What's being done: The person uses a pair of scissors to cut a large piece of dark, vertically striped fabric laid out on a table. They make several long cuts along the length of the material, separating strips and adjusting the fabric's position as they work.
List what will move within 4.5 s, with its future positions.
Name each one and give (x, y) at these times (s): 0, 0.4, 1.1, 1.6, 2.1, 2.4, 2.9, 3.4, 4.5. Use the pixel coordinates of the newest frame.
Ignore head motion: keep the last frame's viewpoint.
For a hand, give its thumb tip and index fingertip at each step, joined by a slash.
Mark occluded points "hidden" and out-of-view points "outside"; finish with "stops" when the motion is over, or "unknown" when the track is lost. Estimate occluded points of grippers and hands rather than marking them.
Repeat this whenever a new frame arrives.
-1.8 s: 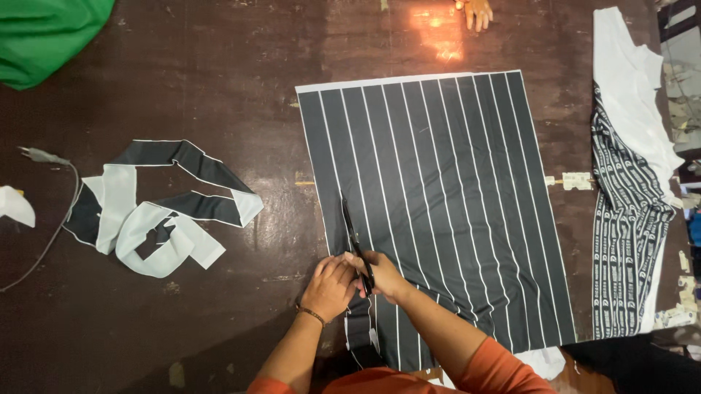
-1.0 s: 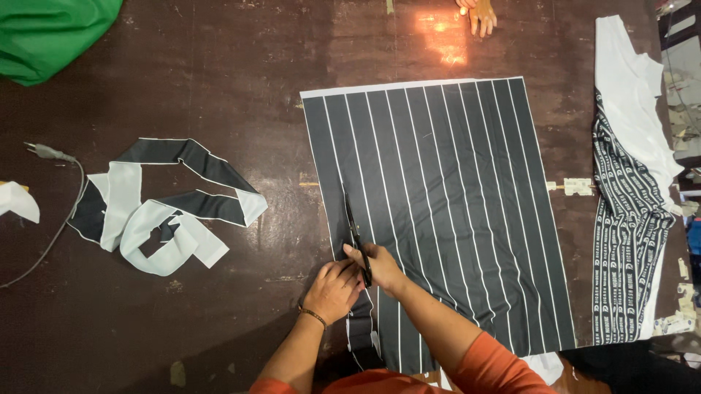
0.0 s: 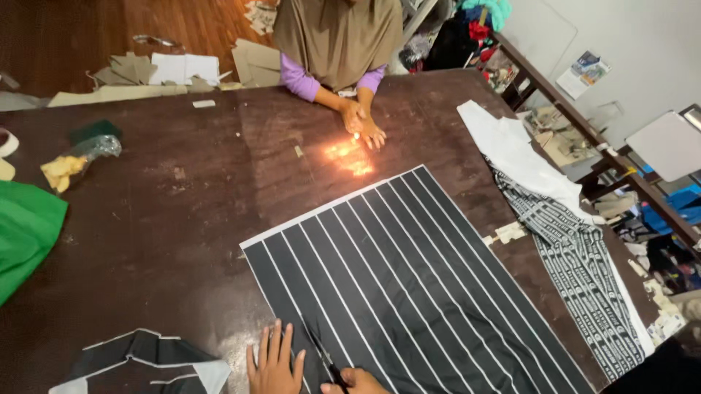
black-handled scissors: (326, 361) (326, 371) (324, 364) (322, 362) (319, 356) (318, 354) (315, 348) (312, 338) (302, 318)
right hand: (323, 379)/(342, 385) (318, 392)/outside (316, 385)/outside (313, 384)/outside (310, 377)/(326, 390) (309, 378)/(324, 389) (305, 370)/(320, 380) (305, 360)/(313, 368) (299, 340)/(308, 348)

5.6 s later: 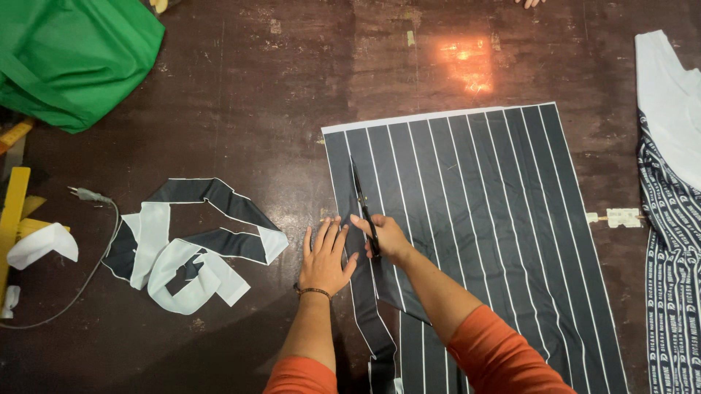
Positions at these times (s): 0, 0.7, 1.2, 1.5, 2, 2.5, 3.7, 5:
black-handled scissors: (364, 206) (359, 195) (358, 184) (357, 178) (355, 164) (388, 195) (475, 335) (416, 332)
large dark fabric with white stripes: (471, 246) (471, 246) (471, 246) (471, 246) (471, 246) (471, 246) (471, 246) (411, 226)
long dark fabric strip with white edges: (367, 312) (367, 312) (367, 312) (367, 312) (367, 312) (351, 275) (209, 311) (209, 311)
left hand: (357, 254)/(347, 227) (356, 253)/(347, 226) (357, 253)/(347, 225) (356, 253)/(347, 225) (356, 253)/(347, 225) (337, 253)/(339, 250) (366, 370)/(365, 346) (380, 326)/(392, 313)
right hand: (351, 218)/(363, 234) (347, 207)/(359, 223) (346, 194)/(355, 208) (344, 190)/(362, 204) (344, 175)/(361, 189) (373, 215)/(395, 225) (464, 361)/(484, 359) (436, 370)/(449, 337)

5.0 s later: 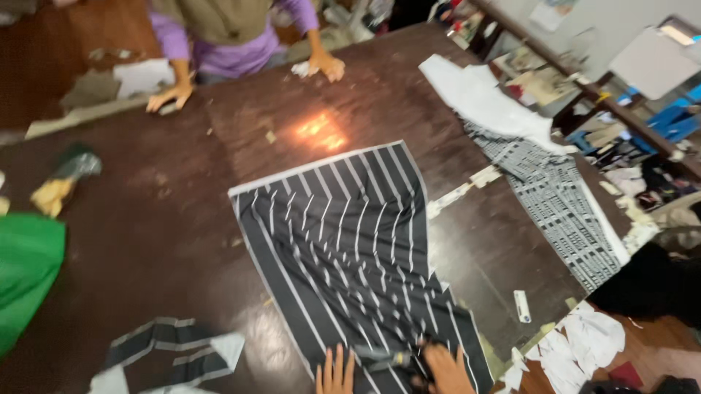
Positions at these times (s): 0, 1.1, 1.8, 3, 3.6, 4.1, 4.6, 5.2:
black-handled scissors: (396, 359) (320, 163) (380, 211) (495, 342) outside outside outside outside
large dark fabric with white stripes: (350, 274) (326, 232) (327, 225) (366, 235) (383, 261) stops
left hand: (347, 367)/(353, 351) (268, 200)/(256, 197) (317, 241)/(298, 225) outside outside outside stops
right hand: (430, 382)/(423, 346) (329, 177)/(330, 156) (385, 219)/(387, 200) (499, 342)/(505, 332) outside outside outside outside

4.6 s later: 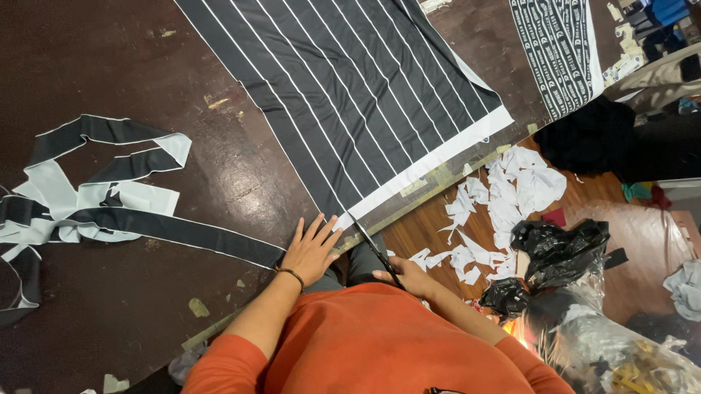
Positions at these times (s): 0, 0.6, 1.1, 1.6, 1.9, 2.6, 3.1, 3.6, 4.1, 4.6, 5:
black-handled scissors: (372, 247) (370, 244) (366, 241) (362, 234) (358, 230) (358, 228) (354, 220) (349, 215) (345, 207) (340, 199) (338, 195)
left hand: (337, 256)/(341, 230) (338, 257)/(340, 231) (338, 257)/(341, 231) (340, 259)/(341, 233) (340, 259)/(341, 233) (330, 215)/(310, 182) stops
right hand: (375, 274)/(391, 277) (369, 268)/(384, 272) (367, 267)/(383, 272) (362, 260)/(378, 264) (359, 259)/(375, 264) (348, 249)/(367, 258) (343, 242)/(360, 248) (343, 236)/(359, 244) (336, 229)/(355, 237) (333, 219)/(350, 227) (333, 216)/(351, 222)

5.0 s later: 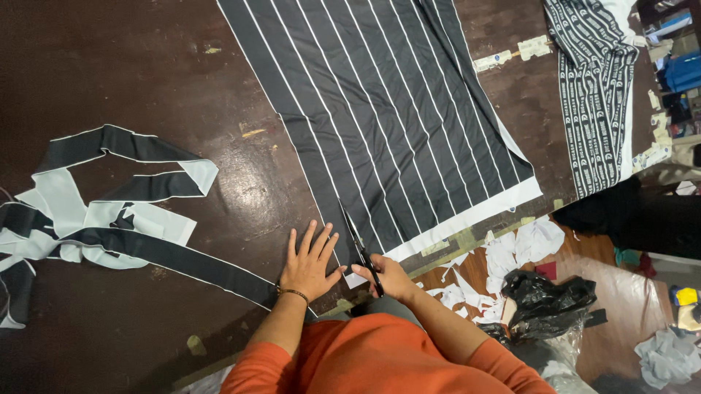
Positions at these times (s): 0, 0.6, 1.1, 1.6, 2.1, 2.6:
black-handled scissors: (360, 246) (356, 237) (352, 227) (350, 221) (371, 223) (431, 199)
left hand: (345, 268)/(337, 234) (343, 266)/(336, 233) (343, 267)/(336, 233) (343, 267)/(336, 233) (347, 266)/(336, 232) (341, 246)/(334, 218)
right hand: (353, 269)/(368, 277) (344, 257)/(360, 268) (344, 245)/(359, 256) (342, 241)/(357, 252) (365, 251)/(380, 256) (427, 221)/(443, 213)

